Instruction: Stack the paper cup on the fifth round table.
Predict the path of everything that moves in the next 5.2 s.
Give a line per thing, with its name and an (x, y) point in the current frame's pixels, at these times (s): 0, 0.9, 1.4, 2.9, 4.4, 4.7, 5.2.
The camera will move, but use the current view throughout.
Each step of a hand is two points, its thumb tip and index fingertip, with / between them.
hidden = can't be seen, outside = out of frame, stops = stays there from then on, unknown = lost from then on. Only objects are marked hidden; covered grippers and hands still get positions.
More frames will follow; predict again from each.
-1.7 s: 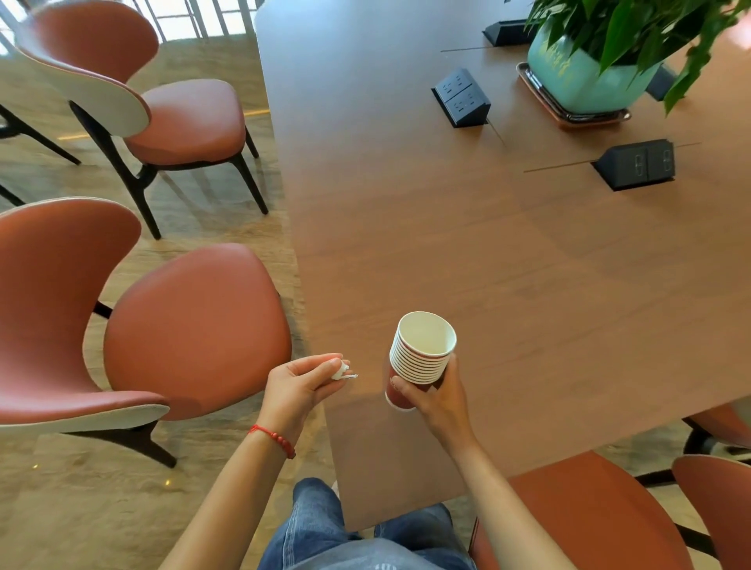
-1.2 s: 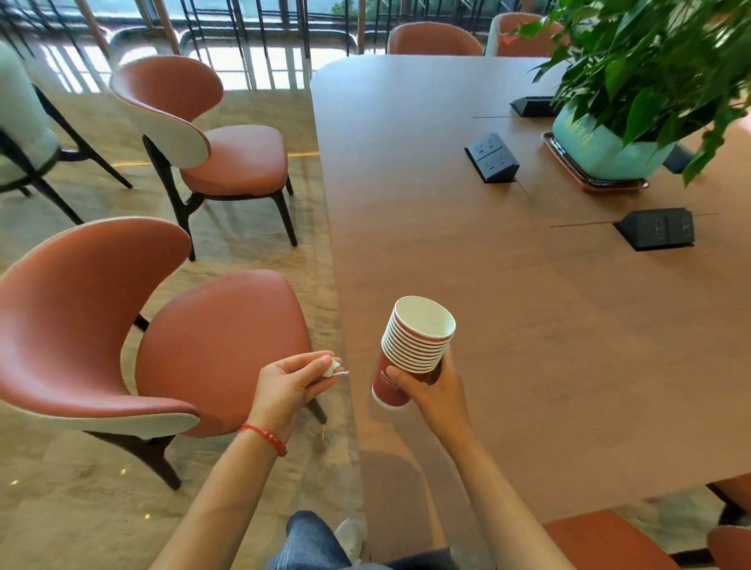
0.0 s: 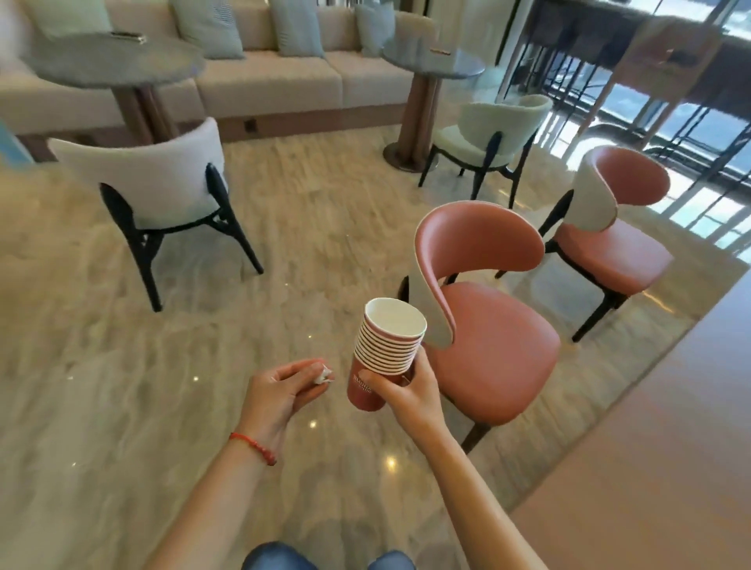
stack of red paper cups: (385, 351) (3, 308) outside outside outside outside outside
crumpled white paper scraps: (323, 375) outside outside outside outside outside outside
left hand: (320, 365)/(324, 362) outside outside outside outside outside outside
right hand: (359, 378)/(386, 338) outside/(5, 299) outside outside outside outside outside

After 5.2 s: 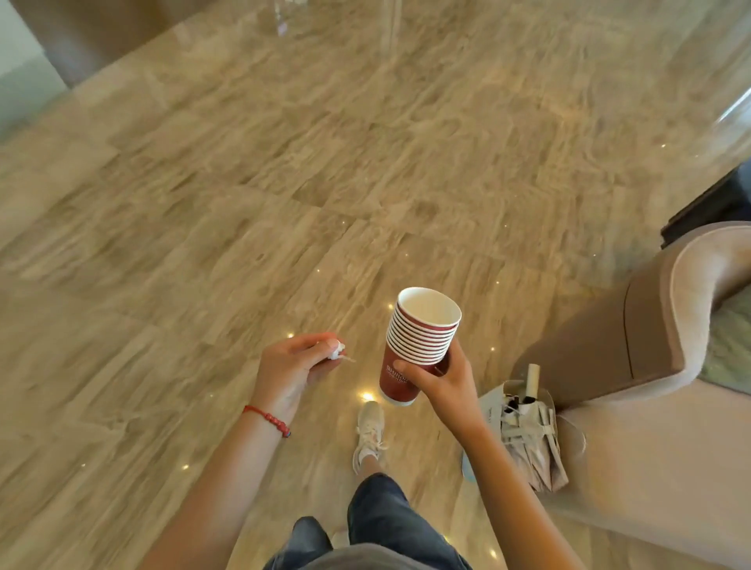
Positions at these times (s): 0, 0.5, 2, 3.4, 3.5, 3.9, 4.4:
stack of red paper cups: (419, 343) (440, 176) (502, 3) outside outside outside outside
crumpled white paper scraps: (337, 351) (381, 174) (472, 1) outside outside outside outside
left hand: (337, 344)/(338, 340) (381, 169)/(382, 166) (472, 1)/outside outside outside outside outside
right hand: (395, 366)/(416, 329) (422, 187)/(438, 172) (491, 8)/(501, 2) outside outside outside outside

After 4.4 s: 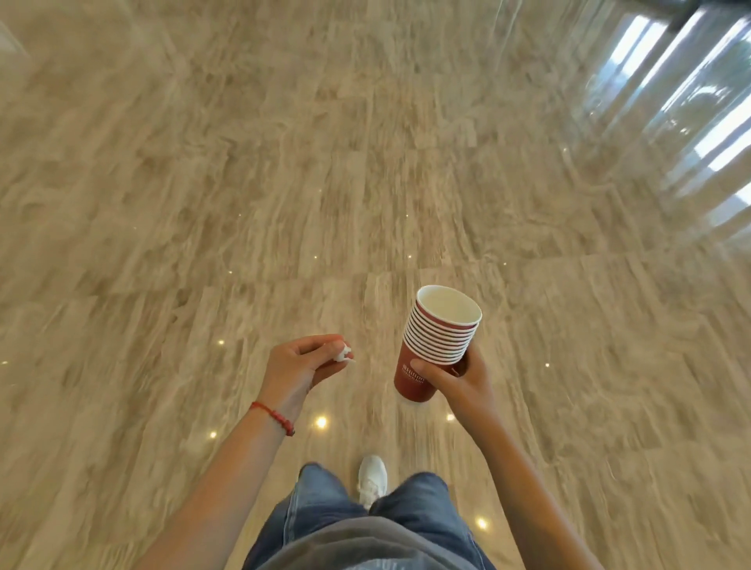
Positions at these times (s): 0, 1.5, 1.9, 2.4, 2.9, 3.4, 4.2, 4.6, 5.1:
stack of red paper cups: (437, 341) (416, 4) outside outside outside outside outside outside outside
crumpled white paper scraps: (344, 354) (379, 6) outside outside outside outside outside outside outside
left hand: (342, 344)/(345, 342) (379, 4)/(380, 3) outside outside outside outside outside outside outside
right hand: (412, 366)/(433, 331) (405, 12)/(414, 2) outside outside outside outside outside outside outside

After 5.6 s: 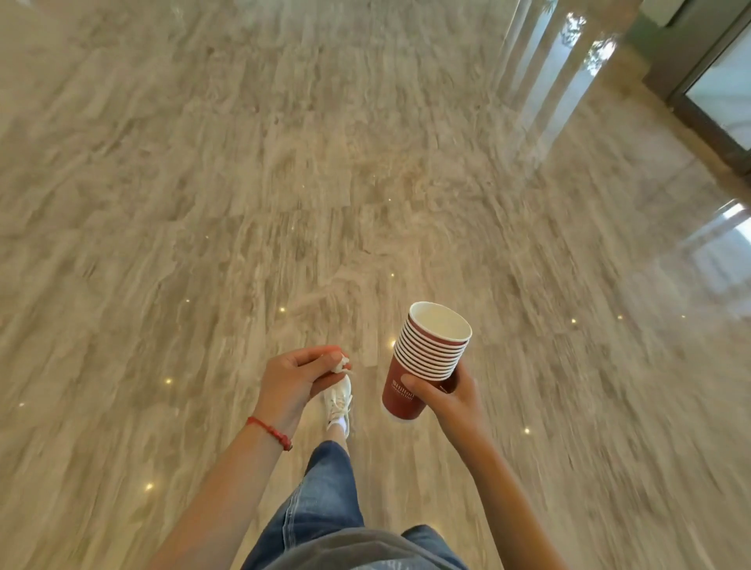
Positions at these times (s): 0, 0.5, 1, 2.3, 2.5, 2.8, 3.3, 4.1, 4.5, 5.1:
stack of red paper cups: (426, 358) (396, 141) (420, 56) outside outside outside outside outside outside outside
crumpled white paper scraps: (341, 364) (343, 147) (374, 56) outside outside outside outside outside outside outside
left hand: (339, 355)/(343, 351) (342, 143)/(344, 139) (373, 53)/(376, 49) outside outside outside outside outside outside outside
right hand: (402, 382)/(421, 351) (379, 147)/(392, 143) (407, 66)/(416, 54) outside outside outside outside outside outside outside

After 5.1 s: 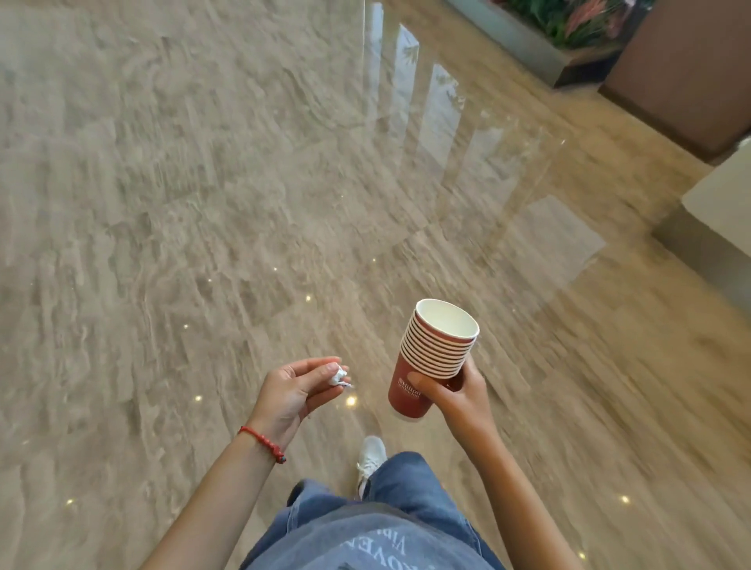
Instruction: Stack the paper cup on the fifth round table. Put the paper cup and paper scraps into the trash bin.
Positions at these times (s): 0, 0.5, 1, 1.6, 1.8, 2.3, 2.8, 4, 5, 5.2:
stack of red paper cups: (433, 356) (450, 255) (467, 180) (539, 175) (570, 160) (616, 126) (676, 83) outside outside outside
crumpled white paper scraps: (339, 377) (381, 216) (414, 103) (504, 83) (537, 72) (600, 47) (666, 5) outside outside outside
left hand: (336, 367)/(340, 362) (381, 209)/(383, 207) (414, 97)/(417, 96) (504, 80)/(509, 78) (538, 69)/(542, 67) (600, 45)/(604, 43) (667, 2)/(670, 2) outside outside outside
right hand: (409, 380)/(428, 348) (430, 232)/(447, 215) (444, 126)/(466, 116) (528, 113)/(550, 110) (563, 99)/(585, 93) (620, 67)/(639, 65) (688, 18)/(705, 21) outside outside outside

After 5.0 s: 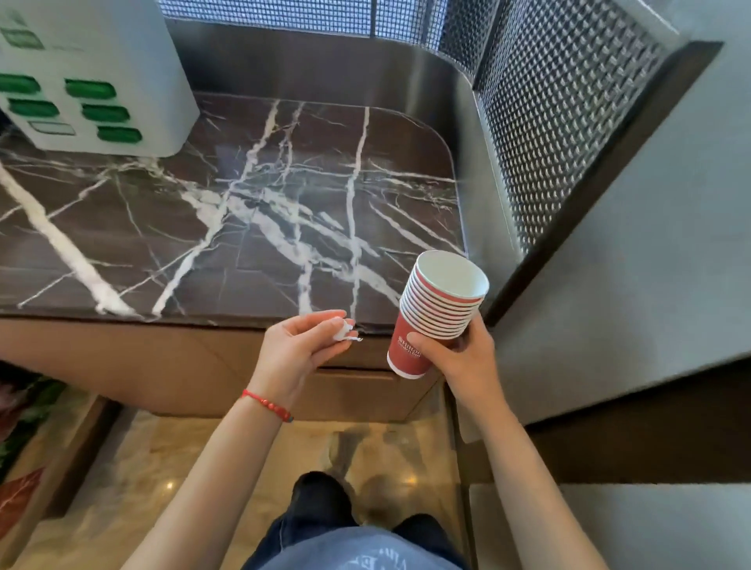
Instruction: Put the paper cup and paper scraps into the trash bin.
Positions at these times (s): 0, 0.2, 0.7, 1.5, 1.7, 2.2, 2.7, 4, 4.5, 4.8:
stack of red paper cups: (437, 313) (440, 269) (440, 247) (455, 218) (462, 213) (465, 212) (458, 199) (458, 199) hidden hidden
crumpled white paper scraps: (345, 331) (346, 267) (345, 224) (351, 227) (351, 228) (350, 234) (337, 275) (328, 385) (333, 370) (332, 369)
brown trash bin flap: (352, 376) (352, 376) hidden hidden hidden hidden hidden (341, 352) (342, 350) (343, 345)
left hand: (336, 321)/(344, 315) (341, 256)/(346, 253) (341, 217)/(346, 212) (350, 220)/(355, 215) (348, 221)/(354, 216) (347, 227)/(352, 222) (335, 265)/(339, 259) (326, 377)/(326, 372) (331, 364)/(333, 358) (330, 363)/(331, 358)
right hand: (406, 342)/(431, 303) (404, 267)/(432, 238) (390, 230)/(433, 195) (416, 211)/(452, 200) (422, 203)/(459, 196) (422, 217)/(457, 209) (396, 273)/(415, 255) (371, 381)/(376, 354) (364, 385)/(372, 352) (365, 383)/(373, 351)

